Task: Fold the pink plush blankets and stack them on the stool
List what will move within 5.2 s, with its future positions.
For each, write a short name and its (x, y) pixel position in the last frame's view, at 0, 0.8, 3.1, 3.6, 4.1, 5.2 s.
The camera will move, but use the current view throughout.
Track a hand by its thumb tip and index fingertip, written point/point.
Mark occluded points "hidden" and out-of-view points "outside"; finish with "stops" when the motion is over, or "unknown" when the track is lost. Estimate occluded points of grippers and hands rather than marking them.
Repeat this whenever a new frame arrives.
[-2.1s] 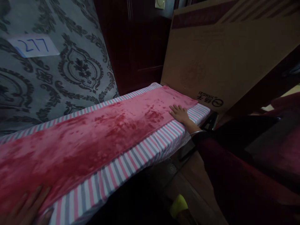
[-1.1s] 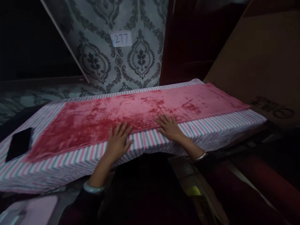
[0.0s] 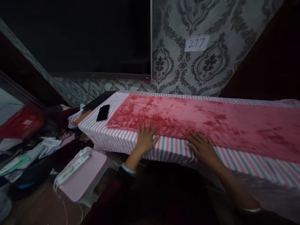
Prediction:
pink plush blanket: (199, 121) (182, 116) (217, 119) (220, 119) (221, 119) (225, 120)
left hand: (159, 137)/(157, 127) (122, 126)/(121, 122) (186, 122)/(190, 119) (192, 134)/(197, 128) (191, 136)/(199, 130) (164, 114)/(158, 110)
right hand: (188, 142)/(184, 134) (161, 139)/(158, 131) (183, 96)/(184, 96) (186, 103)/(188, 97) (193, 98)/(195, 97) (194, 109)/(197, 100)

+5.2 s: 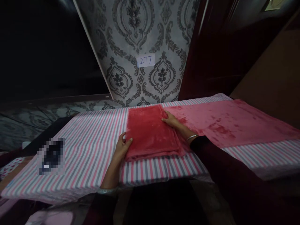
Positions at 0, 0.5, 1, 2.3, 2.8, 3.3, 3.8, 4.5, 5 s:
left hand: (133, 137)/(127, 132) (135, 141)/(125, 133) (132, 142)/(124, 133) (157, 136)/(158, 136) (166, 150)/(171, 141) (173, 150)/(177, 141) (159, 153)/(161, 143) (132, 147)/(131, 140) (131, 133)/(127, 129)
right hand: (161, 121)/(162, 111) (165, 128)/(165, 116) (177, 135)/(176, 124) (176, 137)/(177, 137) (178, 137)/(177, 136) (179, 136)/(177, 138) (165, 138)/(163, 129) (164, 148)/(164, 136) (168, 148)/(160, 135)

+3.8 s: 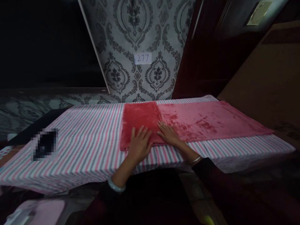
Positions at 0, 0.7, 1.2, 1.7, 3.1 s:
pink plush blanket: (177, 122) (177, 122) (175, 122) (179, 111) (160, 131)
left hand: (151, 143)/(152, 135) (126, 137)/(125, 132) (126, 126)/(122, 123) (123, 100)/(121, 88) (137, 107)/(136, 111)
right hand: (156, 131)/(155, 124) (155, 140)/(156, 129) (159, 140)/(152, 129) (165, 113)/(159, 101) (136, 160)/(131, 149)

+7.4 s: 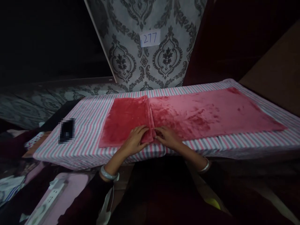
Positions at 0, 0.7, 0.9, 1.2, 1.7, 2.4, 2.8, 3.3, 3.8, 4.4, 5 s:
left hand: (149, 142)/(149, 129) (144, 136)/(148, 131) (143, 132)/(148, 129) (142, 131)/(147, 126) (150, 144)/(153, 133) (154, 143)/(153, 132) (153, 142)/(155, 133) (157, 149)/(156, 135) (125, 127)/(120, 118) (125, 101)/(123, 96) (128, 103)/(125, 100)
right hand: (155, 136)/(151, 130) (154, 137)/(150, 129) (152, 136)/(149, 129) (151, 135)/(148, 136) (156, 136)/(154, 138) (146, 100)/(147, 102) (144, 100)/(145, 94) (139, 107)/(142, 101) (138, 119)/(141, 110) (135, 103)/(138, 96) (137, 106)/(142, 101)

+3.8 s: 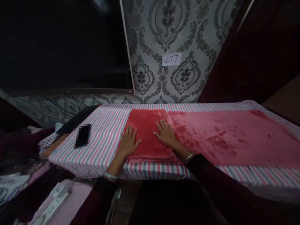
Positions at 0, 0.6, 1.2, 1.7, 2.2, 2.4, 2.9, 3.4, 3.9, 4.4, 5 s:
pink plush blanket: (187, 136) (187, 136) (187, 136) (187, 136) (187, 136) (191, 131) (187, 129) (186, 131) (188, 129) (182, 134) (181, 139)
left hand: (139, 138)/(135, 128) (142, 111)/(140, 107) (144, 114)/(141, 110) (143, 113)/(141, 109) (152, 109)/(150, 105) (174, 118)/(174, 112) (180, 123)/(182, 117) (181, 122)/(181, 117) (179, 111)/(177, 111) (183, 112)/(179, 113) (193, 111)/(187, 102)
right hand: (153, 132)/(156, 122) (152, 115)/(154, 108) (154, 118)/(158, 113) (151, 147)/(155, 132) (254, 135)/(249, 126) outside (293, 140)/(297, 138) (298, 139)/outside (235, 122)/(232, 119) (213, 143)/(205, 134) (220, 153)/(211, 141)

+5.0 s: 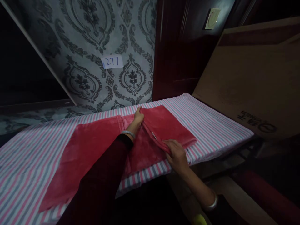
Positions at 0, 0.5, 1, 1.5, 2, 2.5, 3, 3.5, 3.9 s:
pink plush blanket: (138, 147) (133, 145) (130, 143) (131, 134) (131, 134) (131, 133) (131, 133) (131, 135) (131, 142)
left hand: (145, 114)/(140, 107) (139, 118)/(137, 111) (142, 118)/(141, 110) (149, 155)/(153, 151) (146, 144)/(149, 143) (146, 145)/(146, 146) (146, 142)/(146, 143) (145, 158)/(148, 158) (137, 121)/(136, 119)
right hand: (167, 151)/(159, 142) (158, 156)/(149, 148) (151, 156)/(145, 149) (170, 149)/(167, 141) (184, 144)/(185, 130) (186, 145)/(187, 132) (183, 140)/(183, 133) (190, 146)/(185, 135) (189, 147)/(186, 137)

